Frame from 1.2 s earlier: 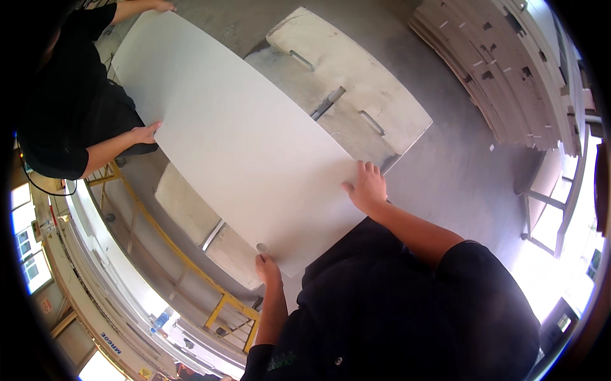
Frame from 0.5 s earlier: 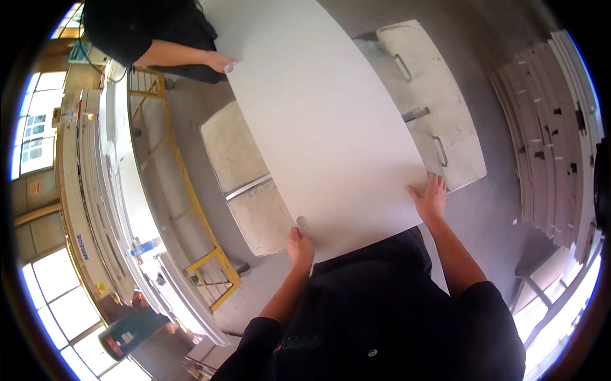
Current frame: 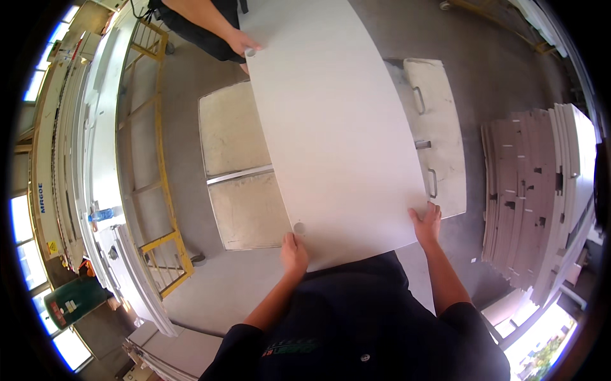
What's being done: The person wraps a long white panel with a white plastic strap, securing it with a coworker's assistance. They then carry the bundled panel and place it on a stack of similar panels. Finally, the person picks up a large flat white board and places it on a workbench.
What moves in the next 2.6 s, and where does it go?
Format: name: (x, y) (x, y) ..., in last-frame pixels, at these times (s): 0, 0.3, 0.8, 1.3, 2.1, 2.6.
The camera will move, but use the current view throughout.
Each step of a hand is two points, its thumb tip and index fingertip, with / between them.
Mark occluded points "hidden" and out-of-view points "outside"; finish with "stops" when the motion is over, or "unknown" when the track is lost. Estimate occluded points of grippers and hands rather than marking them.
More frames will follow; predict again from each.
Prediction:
long white panel: (334, 133) (333, 118) (344, 118) (356, 120) (359, 106) (346, 120)
white plastic strap: (241, 174) (241, 174) (241, 174) (241, 174) (251, 172) (176, 150)
left hand: (298, 236)/(297, 239) (298, 233)/(296, 237) (306, 234)/(304, 236) (302, 219)/(300, 222) (213, 185)/(215, 193) (215, 162)/(211, 161)
right hand: (410, 213)/(427, 204) (411, 221)/(425, 211) (419, 228)/(432, 220) (419, 221)/(432, 213) (432, 215)/(442, 209) (375, 206)/(386, 189)

